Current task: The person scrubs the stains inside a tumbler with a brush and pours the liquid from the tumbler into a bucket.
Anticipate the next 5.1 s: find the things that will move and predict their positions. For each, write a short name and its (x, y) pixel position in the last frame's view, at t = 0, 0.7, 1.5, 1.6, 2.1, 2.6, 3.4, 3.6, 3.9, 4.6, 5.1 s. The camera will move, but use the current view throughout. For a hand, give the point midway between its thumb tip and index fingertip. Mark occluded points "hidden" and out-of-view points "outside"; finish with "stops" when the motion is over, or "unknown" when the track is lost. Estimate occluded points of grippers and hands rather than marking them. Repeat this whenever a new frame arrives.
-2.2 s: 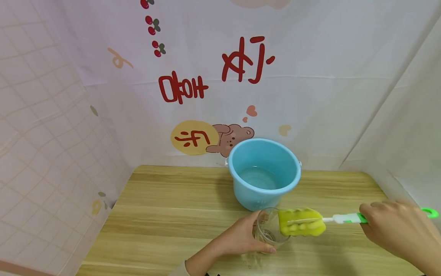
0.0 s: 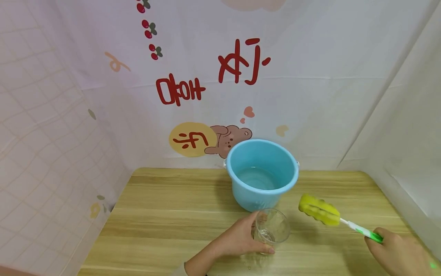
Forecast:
yellow sponge brush with green and white handle: (351, 225) (344, 221) (338, 223) (338, 224) (336, 224) (335, 224) (335, 226) (334, 226) (307, 210) stops
right hand: (379, 242) (364, 241) (357, 243) (356, 243) (355, 244) (353, 245) (352, 245) (351, 242) (350, 228) (335, 207) (323, 193)

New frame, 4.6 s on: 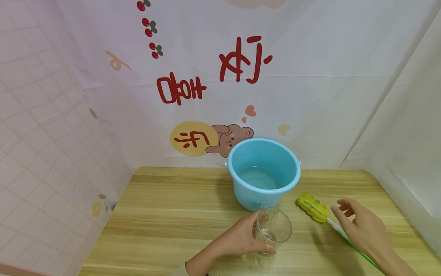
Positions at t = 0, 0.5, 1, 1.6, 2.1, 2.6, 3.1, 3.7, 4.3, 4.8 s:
clear glass tumbler: (272, 231) (272, 231) (272, 230) (272, 230) (272, 230) (272, 230) (272, 230) (267, 228) (257, 221) (248, 218)
left hand: (275, 231) (275, 231) (275, 231) (275, 231) (275, 230) (275, 230) (275, 231) (271, 231) (262, 224) (253, 222)
right hand: (337, 207) (325, 193) (312, 183) (301, 176) (296, 172) stops

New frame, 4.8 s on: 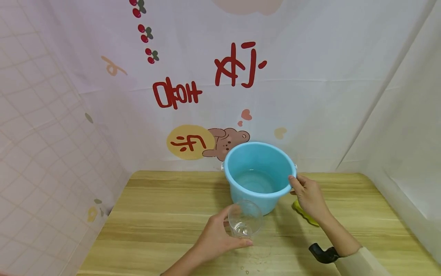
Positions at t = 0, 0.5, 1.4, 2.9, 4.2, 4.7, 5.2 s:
clear glass tumbler: (244, 222) (232, 218) (218, 204) (214, 172) (221, 162) (225, 161) (229, 162)
left hand: (249, 225) (237, 220) (222, 204) (218, 169) (225, 158) (229, 158) (235, 159)

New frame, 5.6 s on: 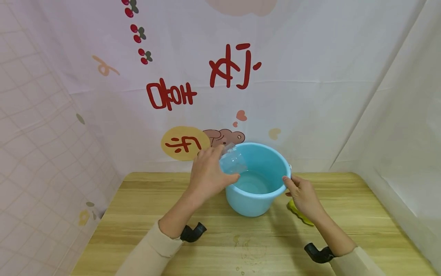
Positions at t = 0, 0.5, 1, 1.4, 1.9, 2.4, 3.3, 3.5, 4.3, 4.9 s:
left hand: (233, 162) (234, 161) (236, 162) (238, 163) (240, 164) (241, 164) stops

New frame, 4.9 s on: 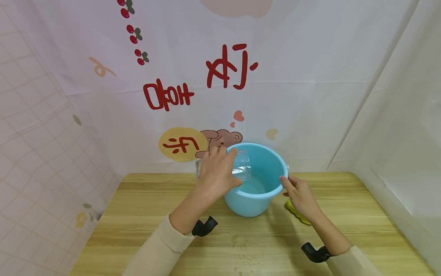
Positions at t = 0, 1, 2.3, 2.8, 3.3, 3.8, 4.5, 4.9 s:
clear glass tumbler: (227, 166) (227, 167) (229, 166) (229, 167) (228, 167) (226, 166) (222, 164) (218, 163)
left hand: (240, 167) (240, 168) (240, 169) (240, 169) (240, 169) (238, 167) (230, 161) (225, 162)

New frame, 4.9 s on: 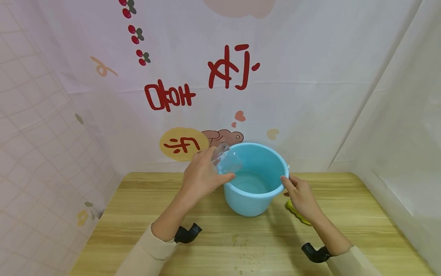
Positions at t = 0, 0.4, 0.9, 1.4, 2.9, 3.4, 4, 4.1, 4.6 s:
clear glass tumbler: (220, 164) (217, 165) (213, 170) (210, 178) (219, 206) (234, 221) (245, 231) (247, 234) (252, 239)
left hand: (227, 163) (221, 162) (215, 167) (213, 176) (225, 207) (239, 223) (248, 236) (250, 239) (255, 245)

